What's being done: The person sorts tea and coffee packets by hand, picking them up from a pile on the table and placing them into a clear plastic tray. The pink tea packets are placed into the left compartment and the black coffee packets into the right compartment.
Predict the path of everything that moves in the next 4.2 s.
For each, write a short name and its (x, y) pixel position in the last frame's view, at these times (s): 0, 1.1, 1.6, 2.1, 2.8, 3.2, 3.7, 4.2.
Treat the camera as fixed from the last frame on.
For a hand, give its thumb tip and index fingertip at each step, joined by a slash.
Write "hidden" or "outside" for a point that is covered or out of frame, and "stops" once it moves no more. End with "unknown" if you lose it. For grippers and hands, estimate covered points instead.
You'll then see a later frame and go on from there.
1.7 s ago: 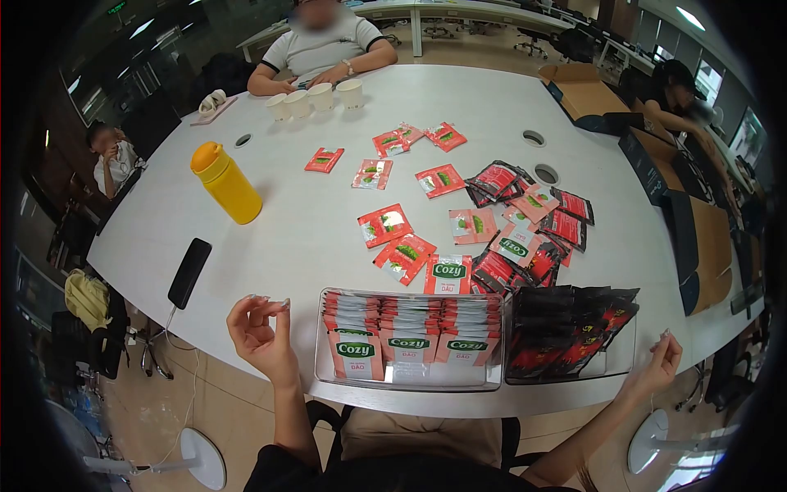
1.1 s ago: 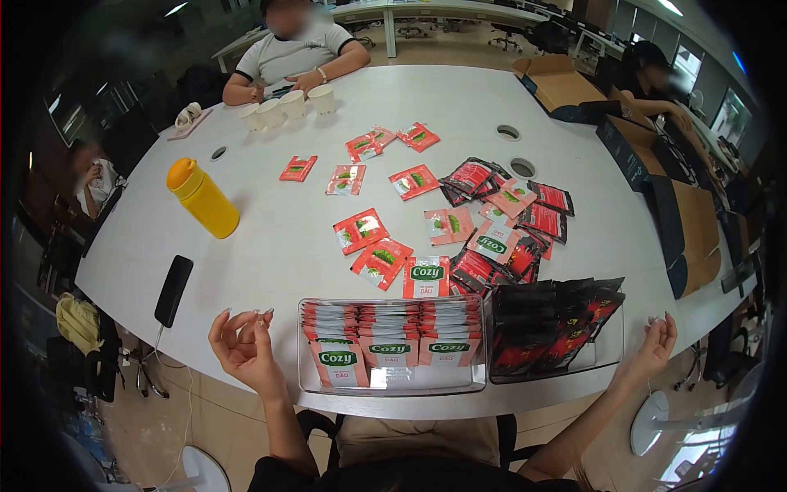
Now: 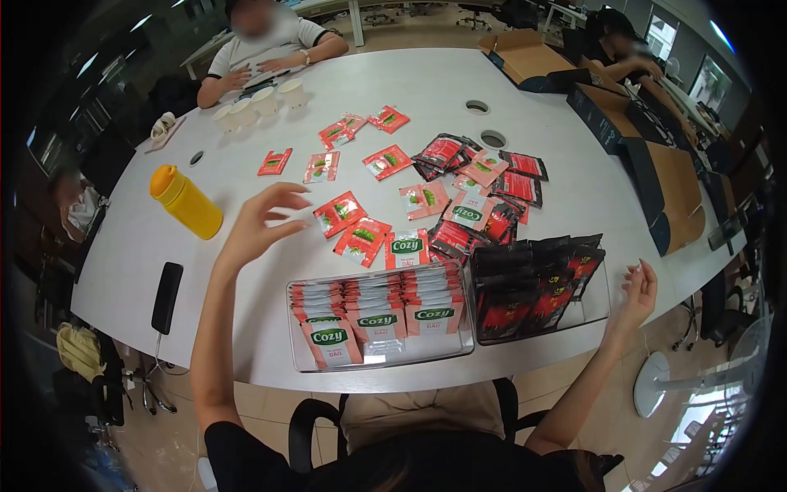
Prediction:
red Cozy tea packet: (387, 162) (387, 162) (402, 156) (390, 154) (315, 365) (394, 359) (416, 291) (355, 337)
red Cozy tea packet: (338, 213) (362, 192) (388, 162) (380, 159) (302, 377) (311, 373) (255, 317) (257, 318)
red Cozy tea packet: (362, 241) (356, 201) (383, 166) (376, 163) (263, 401) (273, 403) (247, 354) (247, 352)
left hand: (306, 225)/(304, 192) (357, 213)/(362, 179) (378, 169)/(392, 146) (369, 172)/(384, 146) (298, 383)/(278, 355) (297, 387)/(282, 364) (254, 329)/(254, 318) (254, 329)/(252, 316)

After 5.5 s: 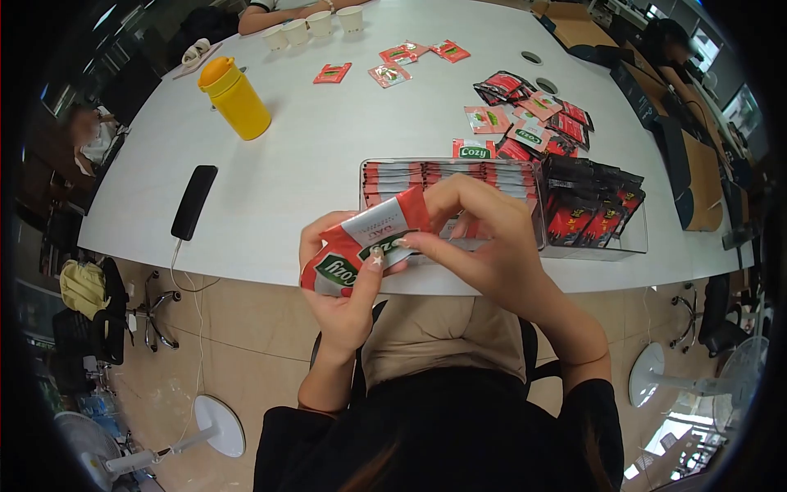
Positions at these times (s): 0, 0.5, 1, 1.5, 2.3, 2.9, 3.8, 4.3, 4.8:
red Cozy tea packet: (381, 231) (542, 196) (514, 219) (504, 220) stops
red Cozy tea packet: (334, 271) (384, 206) (399, 227) (396, 223) (398, 235) stops
black coffee packet: (502, 86) (502, 86) (502, 86) (502, 86) (502, 86) (502, 86) (502, 86) (502, 86) (484, 93)
black coffee packet: (569, 129) (569, 129) (569, 129) (569, 129) (569, 129) (569, 129) (565, 115) (573, 76) (537, 69)
black coffee packet: (575, 114) (575, 114) (575, 114) (575, 114) (575, 114) (573, 111) (559, 110) (568, 71) (531, 63)
left hand: (373, 253)/(348, 216) (391, 219)/(393, 190) (400, 230)/(421, 176) (387, 232)/(433, 148) (395, 186)/(404, 134) (364, 121)/(368, 113) (375, 130)/(379, 121) stops
right hand: (420, 238)/(431, 210) (562, 194)/(574, 159) (522, 213)/(524, 188) (484, 276)/(502, 246) (553, 244)/(552, 209) (581, 143)/(568, 104) (580, 128)/(574, 117) (580, 89)/(571, 76) (502, 102)/(482, 86)

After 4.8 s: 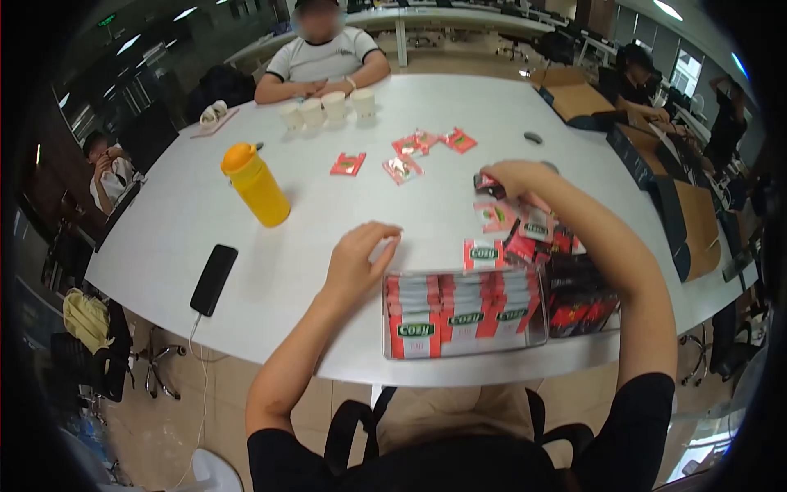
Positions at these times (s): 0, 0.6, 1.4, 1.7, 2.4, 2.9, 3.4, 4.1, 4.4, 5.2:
black coffee packet: (491, 184) (510, 176) (478, 174) (392, 240) (610, 246) (665, 302) (638, 287) (628, 298) (619, 282) (626, 277)
black coffee packet: (544, 161) (499, 159) (508, 137) (456, 179) (332, 296) (341, 293) (339, 298) (336, 301) (332, 302) (336, 315)
black coffee packet: (536, 152) (492, 149) (508, 113) (451, 137) (306, 239) (323, 245) (335, 257) (337, 261) (335, 263) (348, 272)
left hand: (394, 243)/(397, 234) (397, 245)/(399, 237) (370, 220)/(371, 206) (361, 272)/(356, 218) (336, 292)/(318, 265) (345, 286)/(329, 271) (347, 293)/(332, 284) (348, 293)/(334, 288) (345, 295)/(329, 289) (346, 312)/(321, 302)
right hand: (508, 195)/(490, 179) (509, 172)/(498, 157) (500, 151)/(495, 139) (438, 208)/(422, 180) (616, 268)/(631, 242) (672, 304)/(682, 296) (648, 289)/(651, 274) (622, 310)/(630, 243) (620, 299)/(623, 244) (643, 294)/(646, 253)

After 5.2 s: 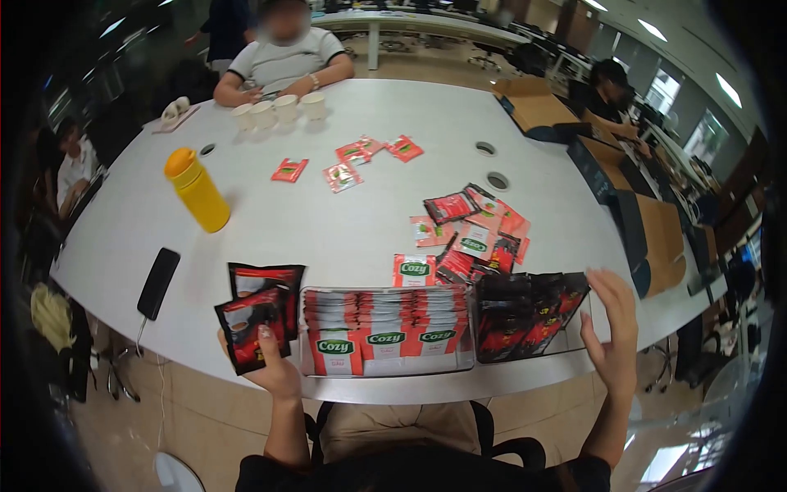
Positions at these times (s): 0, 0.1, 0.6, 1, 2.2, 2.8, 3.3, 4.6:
black coffee packet: (252, 330) (278, 357) (412, 437) (599, 323) (575, 307) (560, 302) (569, 304) hidden
black coffee packet: (268, 285) (300, 314) (383, 444) (258, 351) (255, 314) (268, 310) (240, 328) (593, 304)
left hand: (261, 327)/(240, 315) (285, 355)/(253, 334) (396, 431)/(425, 409) (268, 356)/(247, 331) (262, 316)/(233, 301) (270, 316)/(232, 297) (234, 345)/(224, 335) unknown
right hand: (587, 321)/(591, 279) (561, 346)/(566, 308) (468, 425)/(439, 409) (588, 333)/(608, 316) (570, 327)/(580, 261) (568, 312)/(567, 272) (579, 316)/(582, 266) (591, 316)/(603, 307)

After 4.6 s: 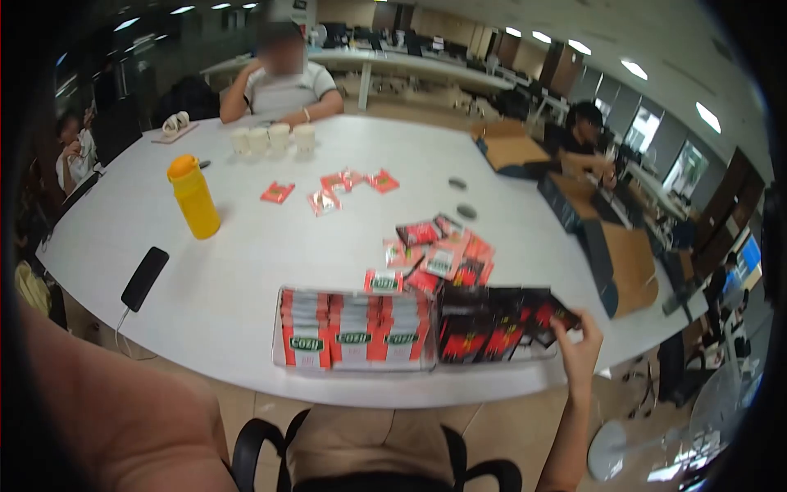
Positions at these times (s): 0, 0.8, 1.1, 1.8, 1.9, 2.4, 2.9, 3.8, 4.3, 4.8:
black coffee packet: (556, 315) (532, 315) (534, 312) (529, 318) (529, 318) (529, 318) hidden hidden hidden hidden
pink Cozy tea packet: (440, 262) (440, 262) (440, 262) (440, 262) (440, 262) (440, 262) (439, 253) (392, 246) (380, 219) (362, 387)
pink Cozy tea packet: (402, 252) (402, 252) (402, 252) (402, 252) (402, 252) (402, 252) (402, 252) (387, 251) (380, 226) (331, 394)
pink Cozy tea packet: (453, 236) (453, 236) (453, 236) (453, 236) (453, 236) (453, 236) (450, 238) (419, 224) (394, 213) (349, 383)
left hand: outside/(160, 468) outside/(77, 422) outside (274, 319)/(269, 279) (269, 314)/(270, 284) (270, 312)/(273, 286) (275, 317)/(276, 288) (278, 318)/(276, 290) (276, 321)/(269, 289) (329, 402)/(324, 347)
right hand: (554, 325)/(565, 315) (529, 337)/(531, 280) (530, 336)/(532, 277) (550, 321)/(553, 299) (546, 319)/(549, 297) (525, 280)/(534, 253) (442, 270)/(456, 246) (400, 265)/(396, 248) (391, 228)/(393, 233) (361, 401)/(340, 367)

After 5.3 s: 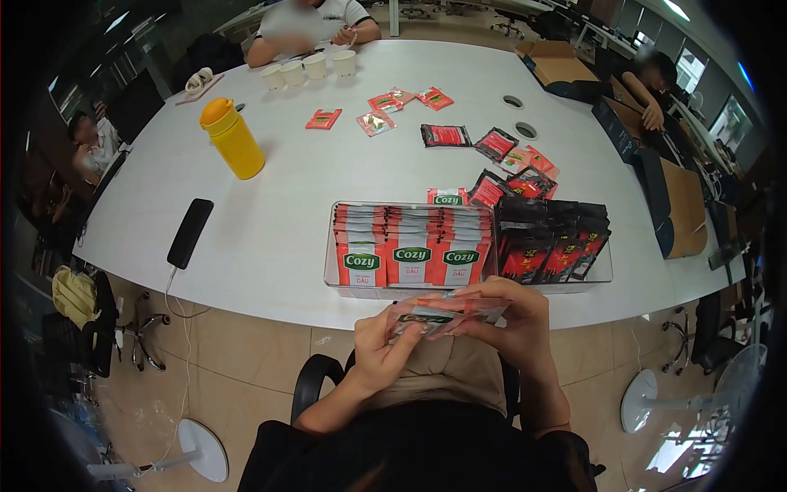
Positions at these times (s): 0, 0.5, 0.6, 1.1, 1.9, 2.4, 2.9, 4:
pink Cozy tea packet: (467, 310) (487, 274) (497, 262) (508, 250) (456, 269) (455, 268) hidden hidden
pink Cozy tea packet: (422, 321) (378, 303) (339, 297) (269, 255) (268, 257) (269, 257) (327, 298) (366, 253)
pink Cozy tea packet: (440, 314) (419, 295) (385, 285) (293, 246) (299, 252) (300, 252) (369, 290) (431, 252)
left hand: (417, 323)/(420, 299) (375, 309)/(373, 297) (341, 302)/(338, 290) (272, 264)/(267, 250) (274, 266)/(275, 252) (277, 266)/(278, 251) (328, 307)/(301, 285) (367, 262)/(366, 232)
right hand: (458, 325)/(461, 287) (498, 281)/(488, 258) (504, 278)/(496, 252) (531, 276)/(517, 237) (470, 255)/(445, 230) (465, 257)/(447, 219) (398, 304)/(375, 248) (441, 259)/(430, 227)

